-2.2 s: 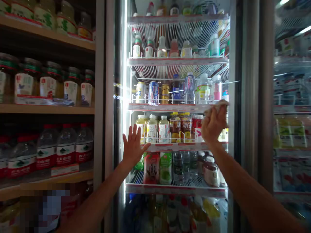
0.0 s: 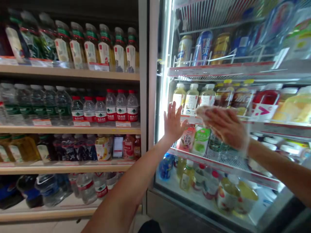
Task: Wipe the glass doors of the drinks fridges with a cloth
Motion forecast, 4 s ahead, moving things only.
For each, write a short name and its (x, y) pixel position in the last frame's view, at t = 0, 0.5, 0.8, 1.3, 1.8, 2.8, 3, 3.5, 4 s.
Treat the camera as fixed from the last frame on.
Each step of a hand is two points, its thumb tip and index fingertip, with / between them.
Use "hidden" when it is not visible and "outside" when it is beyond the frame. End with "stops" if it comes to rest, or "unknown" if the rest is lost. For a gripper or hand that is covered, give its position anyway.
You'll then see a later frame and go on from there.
beige wiping cloth: (205, 113) (241, 87) (248, 96) (220, 129) (262, 129) (232, 113) outside (299, 75) outside
left hand: (185, 120)/(181, 106) (193, 126)/(185, 109) (198, 131)/(189, 114) (200, 134)/(191, 117) (198, 137)/(193, 121) (197, 136)/(191, 123) (199, 132)/(193, 119) (204, 123)/(200, 108) (200, 83)/(190, 69)
right hand: (213, 122)/(205, 114) (227, 119)/(223, 105) (235, 127)/(230, 114) (226, 140)/(222, 128) (252, 144)/(250, 131) (244, 128)/(242, 114) (266, 122)/(272, 106) (288, 99)/(296, 79) outside

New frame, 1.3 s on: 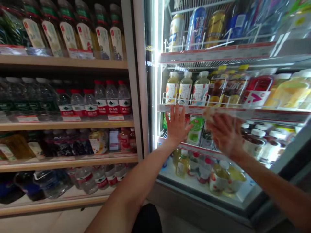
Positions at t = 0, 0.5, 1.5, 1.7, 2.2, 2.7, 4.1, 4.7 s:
beige wiping cloth: (213, 117) (255, 115) (225, 101) outside (297, 55) outside (154, 27) (156, 47)
left hand: (194, 124)/(185, 107) (192, 126)/(186, 111) (191, 126)/(185, 113) (193, 122)/(187, 109) (198, 112)/(193, 96) (192, 69)/(182, 53) (156, 74)/(146, 60) (142, 71)/(133, 60)
right hand: (219, 129)/(215, 117) (244, 131)/(242, 118) (237, 115)/(236, 101) (259, 108)/(266, 91) (283, 83)/(293, 60) outside (165, 36)/(155, 31) (160, 76)/(151, 72)

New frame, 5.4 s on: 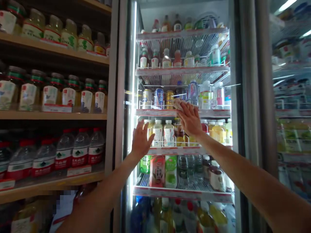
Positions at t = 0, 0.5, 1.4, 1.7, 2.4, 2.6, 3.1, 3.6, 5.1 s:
beige wiping cloth: (179, 105) (178, 140) (225, 153) (186, 170) (150, 161) (144, 132) (142, 169) (187, 145) (181, 163)
left hand: (153, 134)/(148, 124) (167, 143)/(162, 130) (174, 162)/(170, 148) (170, 170)/(169, 156) (143, 178)/(139, 164) (135, 178)/(129, 164) (132, 184)/(125, 169) (162, 173)/(156, 157) (162, 184)/(160, 169)
right hand: (178, 127)/(172, 119) (189, 143)/(180, 136) (226, 169)/(219, 157) (196, 172)/(187, 165) (156, 163)/(147, 156) (147, 154)/(139, 145) (149, 171)/(139, 165) (184, 166)/(180, 157) (184, 181)/(177, 171)

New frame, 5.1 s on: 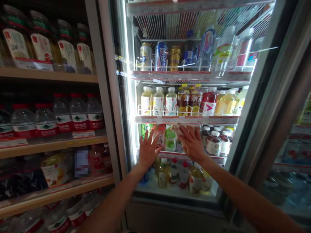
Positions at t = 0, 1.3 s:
beige wiping cloth: (180, 129) (152, 114)
left hand: (161, 147)/(159, 135) (160, 122)/(159, 116)
right hand: (182, 145)/(175, 137) (198, 128)/(196, 116)

